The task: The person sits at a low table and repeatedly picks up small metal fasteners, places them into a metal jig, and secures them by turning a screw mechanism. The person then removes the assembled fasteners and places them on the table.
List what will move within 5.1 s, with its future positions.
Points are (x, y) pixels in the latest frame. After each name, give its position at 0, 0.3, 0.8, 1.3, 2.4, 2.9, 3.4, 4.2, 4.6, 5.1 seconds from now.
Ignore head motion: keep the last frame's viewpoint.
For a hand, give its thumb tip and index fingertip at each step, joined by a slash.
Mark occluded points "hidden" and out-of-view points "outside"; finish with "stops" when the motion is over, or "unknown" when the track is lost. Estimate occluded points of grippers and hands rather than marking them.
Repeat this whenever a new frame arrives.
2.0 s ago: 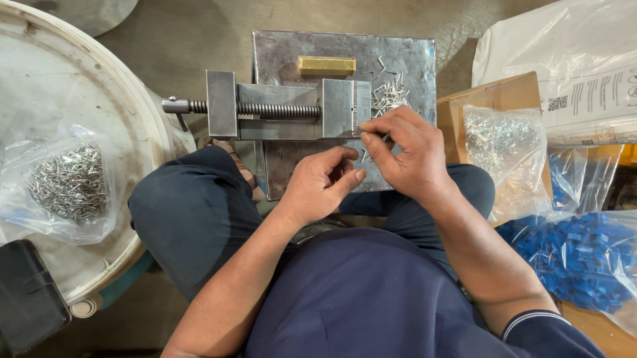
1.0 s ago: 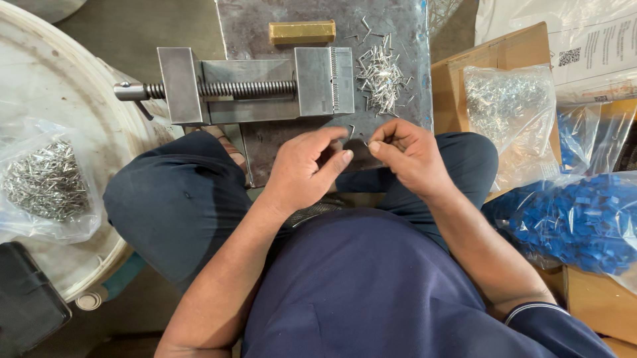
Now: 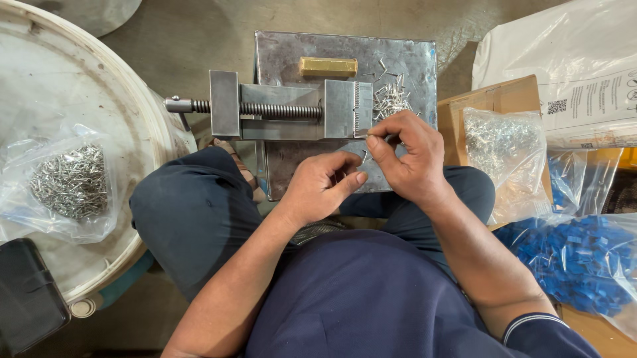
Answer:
small bent metal pin: (364, 155) (364, 155) (364, 155) (364, 155) (364, 171) (361, 138) (359, 135) hidden hidden hidden
left hand: (363, 177)/(358, 165) (366, 181)/(360, 166) (366, 180)/(361, 165) (358, 175)/(355, 163) (358, 173)/(358, 171) (360, 172)/(357, 148) (364, 178)/(360, 148) (364, 179)/(360, 152) (361, 178)/(356, 155) (359, 182)/(355, 157)
right hand: (372, 138)/(376, 132) (371, 133)/(375, 130) (371, 136)/(373, 128) (381, 164)/(382, 159) (374, 170)/(371, 170) (372, 140)/(375, 133) (368, 137)/(371, 131) (380, 140)/(383, 130) (373, 141)/(376, 131) (368, 149)/(374, 145)

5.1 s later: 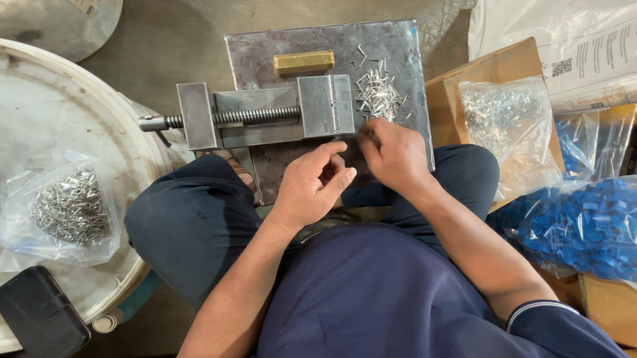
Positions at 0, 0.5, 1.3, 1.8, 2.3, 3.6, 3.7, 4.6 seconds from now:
small bent metal pin: hidden (352, 162) (351, 132) (347, 128) (345, 127) hidden hidden hidden
steel vise screw with handle: (153, 123) (153, 123) (153, 123) (153, 123) (153, 123) (117, 114) (118, 112) (168, 118)
left hand: (352, 173)/(345, 149) (351, 169)/(349, 161) (349, 163)/(347, 141) (355, 169)/(351, 139) (355, 170)/(349, 139) (83, 71)/(98, 75) (80, 59)/(91, 61) (159, 82)/(161, 74)
right hand: (358, 138)/(365, 133) (363, 160)/(363, 169) (359, 134)/(364, 129) (354, 131)/(358, 125) (360, 132)/(359, 121) (345, 160)/(345, 150) (345, 159)/(345, 151) (349, 92)/(339, 57)

